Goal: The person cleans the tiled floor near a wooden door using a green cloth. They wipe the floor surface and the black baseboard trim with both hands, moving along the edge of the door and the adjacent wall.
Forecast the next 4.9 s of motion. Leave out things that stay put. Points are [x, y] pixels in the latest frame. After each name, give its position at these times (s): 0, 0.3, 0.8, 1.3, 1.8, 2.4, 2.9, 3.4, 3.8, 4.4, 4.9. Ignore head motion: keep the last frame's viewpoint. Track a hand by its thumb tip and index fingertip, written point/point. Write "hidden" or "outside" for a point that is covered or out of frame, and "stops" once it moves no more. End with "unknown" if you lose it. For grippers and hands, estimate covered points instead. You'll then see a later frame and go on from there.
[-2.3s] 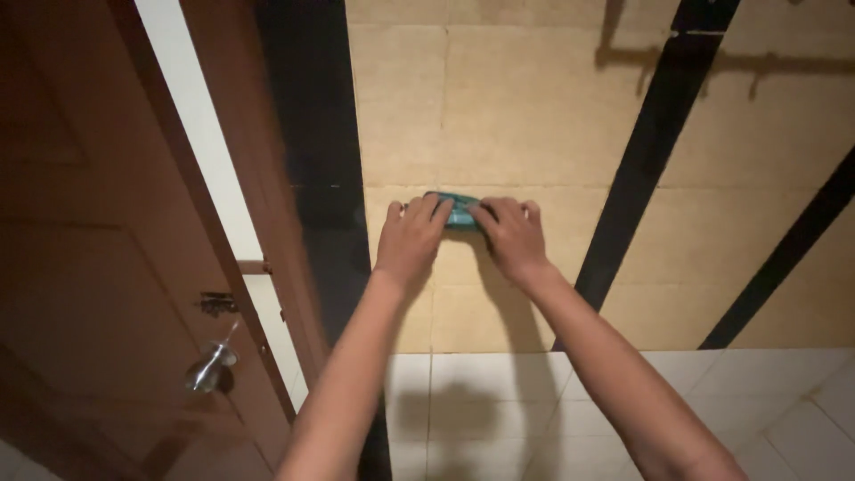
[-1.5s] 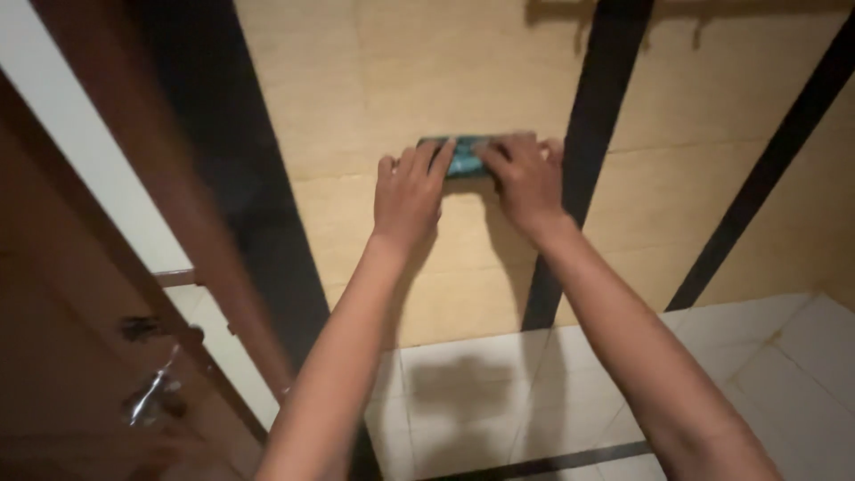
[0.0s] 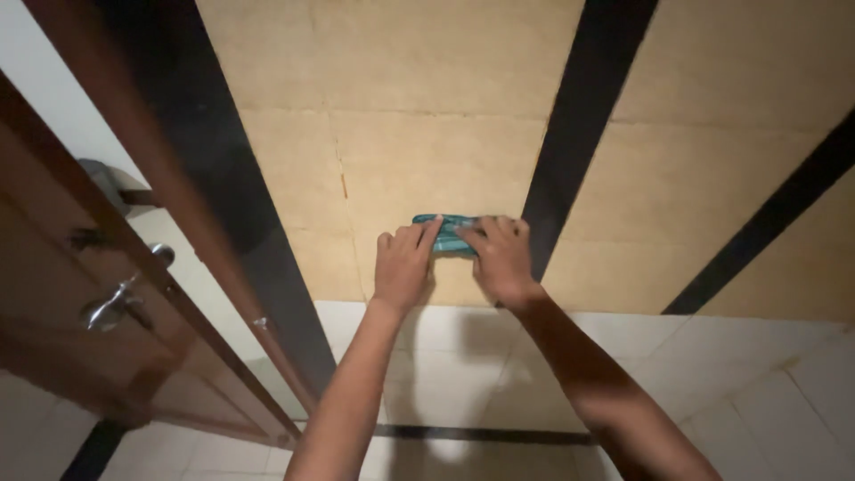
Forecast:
green striped cloth: [454, 234] [467, 156] [459, 220] [507, 108] [473, 215] [482, 108] [478, 135] [455, 229] [462, 115] [464, 158] [499, 180]
left hand: [425, 250]/[437, 211] [430, 183]/[451, 140] [432, 238]/[445, 206] [459, 150]/[489, 97] [438, 233]/[455, 203] [439, 145]/[463, 90] [437, 160]/[457, 123] [421, 248]/[439, 220] [416, 144]/[439, 103] [422, 186]/[437, 152] [458, 205]/[476, 173]
right hand: [479, 247]/[458, 227] [498, 185]/[477, 155] [488, 244]/[465, 222] [543, 146]/[518, 107] [497, 241]/[478, 214] [517, 137]/[491, 105] [512, 163]/[484, 130] [478, 244]/[464, 226] [494, 145]/[472, 110] [497, 172]/[470, 156] [534, 198]/[510, 178]

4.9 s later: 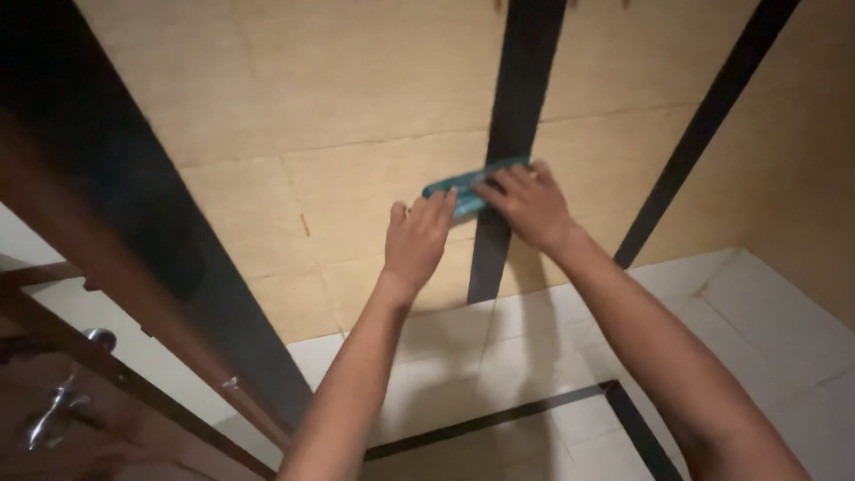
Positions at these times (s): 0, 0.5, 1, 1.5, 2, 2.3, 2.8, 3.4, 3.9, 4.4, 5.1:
green striped cloth: [472, 190] [485, 214] [498, 169] [442, 245] [421, 224] [417, 216] [455, 233] [499, 205] [493, 246] [456, 276] [430, 299]
left hand: [440, 219]/[451, 188] [456, 243]/[471, 210] [464, 203]/[482, 160] [414, 273]/[423, 244] [399, 253]/[411, 221] [397, 248]/[405, 216] [426, 254]/[444, 225] [476, 225]/[491, 201] [471, 275]/[481, 250] [435, 300]/[446, 278] [407, 323]/[417, 300]
right hand: [503, 200]/[479, 186] [511, 233]/[491, 210] [526, 193]/[505, 164] [466, 255]/[444, 242] [455, 241]/[428, 222] [453, 235]/[423, 215] [478, 249]/[458, 229] [528, 224]/[503, 199] [513, 254]/[495, 244] [486, 280]/[461, 271] [450, 302]/[434, 297]

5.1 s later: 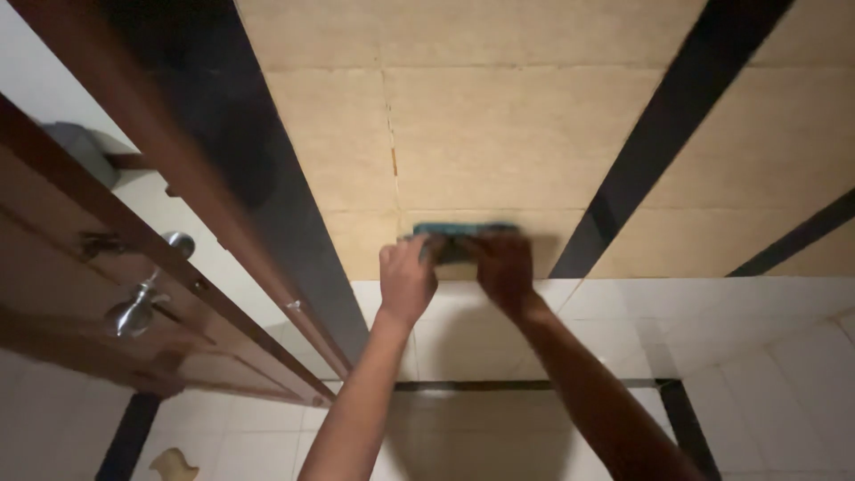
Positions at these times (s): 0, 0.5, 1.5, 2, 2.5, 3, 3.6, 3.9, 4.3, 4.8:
green striped cloth: [456, 242] [519, 104] [478, 272] [485, 268] [478, 297] [519, 225] [471, 280] [470, 305] [456, 293] [478, 297]
left hand: [426, 261]/[441, 240] [474, 137]/[502, 99] [451, 285]/[460, 271] [453, 276]/[469, 263] [458, 319]/[461, 293] [420, 327]/[419, 305] [417, 334]/[416, 310] [410, 327]/[409, 306] stops
right hand: [477, 250]/[459, 241] [558, 130]/[528, 97] [510, 291]/[485, 273] [505, 276]/[489, 266] [500, 308]/[485, 290] [552, 256]/[538, 228] [501, 291]/[483, 277] [496, 304]/[481, 296] [482, 292]/[468, 289] [507, 309]/[488, 294]

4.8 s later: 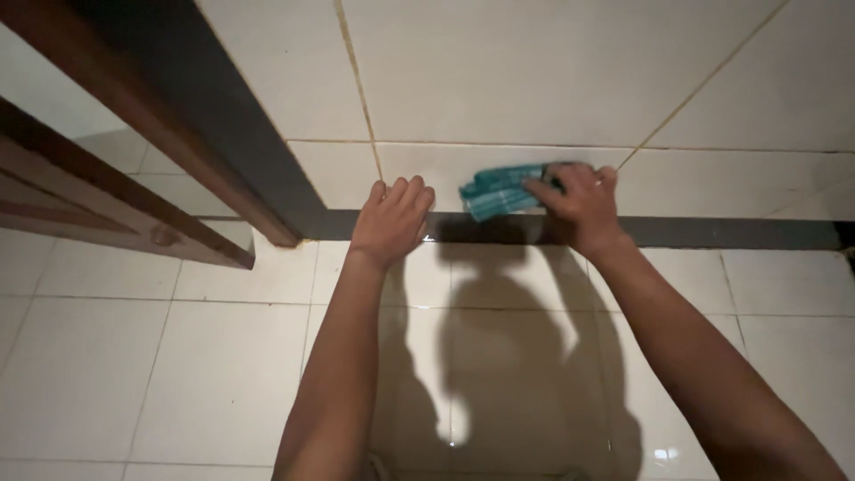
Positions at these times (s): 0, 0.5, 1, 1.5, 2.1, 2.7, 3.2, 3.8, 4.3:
green striped cloth: [512, 190] [517, 201] [524, 209] [487, 173] [465, 172] [459, 170] [491, 180] [492, 201] [521, 213]
left hand: [421, 219]/[424, 194] [422, 233]/[425, 200] [429, 231]/[427, 204] [408, 221]/[409, 191] [409, 205]/[413, 181] [421, 203]/[418, 175] [419, 208]/[418, 183] [422, 227]/[426, 192] [419, 218]/[428, 187]
right hand: [546, 209]/[526, 187] [544, 206]/[532, 193] [549, 209]/[539, 200] [522, 185]/[505, 169] [496, 182]/[481, 170] [490, 178]/[474, 172] [523, 189]/[508, 177] [516, 200]/[505, 193] [543, 212]/[544, 210]

